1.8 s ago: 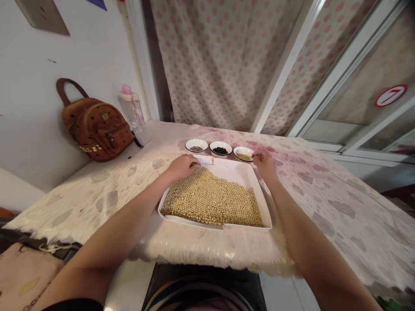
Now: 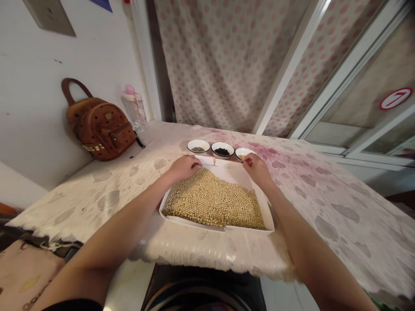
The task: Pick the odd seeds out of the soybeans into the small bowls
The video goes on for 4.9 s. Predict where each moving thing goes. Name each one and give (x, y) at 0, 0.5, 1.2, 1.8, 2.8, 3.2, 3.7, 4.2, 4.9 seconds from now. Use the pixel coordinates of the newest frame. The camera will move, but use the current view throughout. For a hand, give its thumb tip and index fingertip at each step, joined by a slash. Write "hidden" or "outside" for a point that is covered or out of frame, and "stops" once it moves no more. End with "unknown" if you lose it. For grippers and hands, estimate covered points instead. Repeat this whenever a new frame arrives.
right hand: (245, 163)/(244, 163) (255, 159)/(254, 158) (239, 181)/(238, 181) (239, 178)/(237, 180) (243, 184)/(241, 183) (243, 179)/(241, 180) (240, 178)/(240, 179) unknown

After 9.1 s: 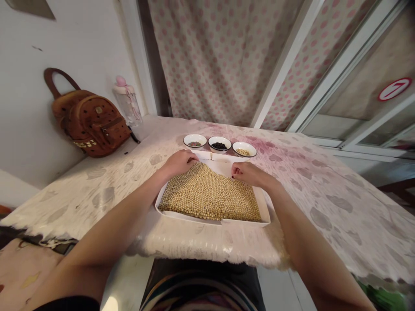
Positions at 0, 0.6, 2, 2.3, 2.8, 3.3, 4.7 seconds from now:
right hand: (237, 177)/(235, 178) (252, 150)/(254, 150) (238, 173)/(237, 175) (249, 155)/(248, 153) (258, 154)/(256, 151) (251, 157)/(251, 155) (232, 177)/(232, 176)

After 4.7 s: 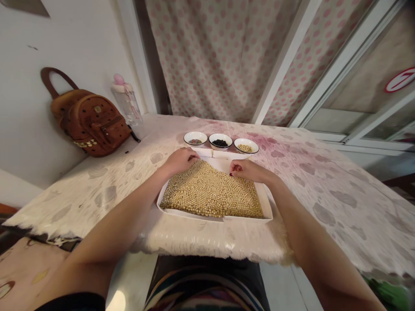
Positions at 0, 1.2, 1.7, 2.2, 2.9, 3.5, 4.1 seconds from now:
right hand: (233, 175)/(233, 174) (254, 151)/(253, 150) (247, 153)/(245, 152) (231, 172)/(230, 172) (231, 168)/(231, 169) (249, 151)/(248, 151) (247, 152)/(245, 151)

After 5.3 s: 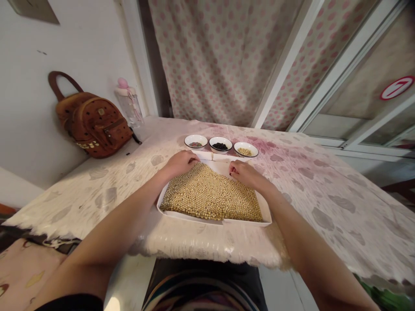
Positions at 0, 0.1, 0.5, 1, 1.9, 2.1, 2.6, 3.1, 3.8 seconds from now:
right hand: (234, 173)/(232, 175) (235, 170)/(233, 172) (254, 154)/(253, 153) (256, 155)/(253, 153) (229, 176)/(228, 177) (230, 177)/(229, 177) (230, 178)/(227, 178) (232, 178)/(228, 179) (235, 174)/(231, 175)

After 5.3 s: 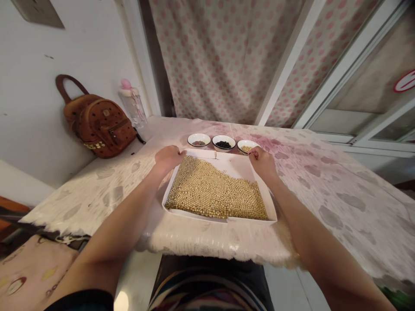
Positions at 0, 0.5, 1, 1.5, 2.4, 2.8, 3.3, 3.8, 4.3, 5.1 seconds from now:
left hand: (186, 152)/(178, 159) (184, 154)/(179, 157) (184, 152)/(180, 156) (184, 157)/(181, 159) (186, 148)/(190, 149) (187, 145)/(190, 142) (187, 147)/(190, 144) (187, 154)/(188, 157) (185, 151)/(189, 147) (194, 153)/(199, 154)
right hand: (253, 155)/(248, 154) (253, 156)/(248, 155) (253, 156)/(248, 155) (250, 156)/(246, 157) (256, 151)/(252, 150) (258, 150)/(253, 149) (255, 151)/(250, 150) (237, 170)/(235, 171) (236, 172)/(234, 172) (240, 169)/(238, 170)

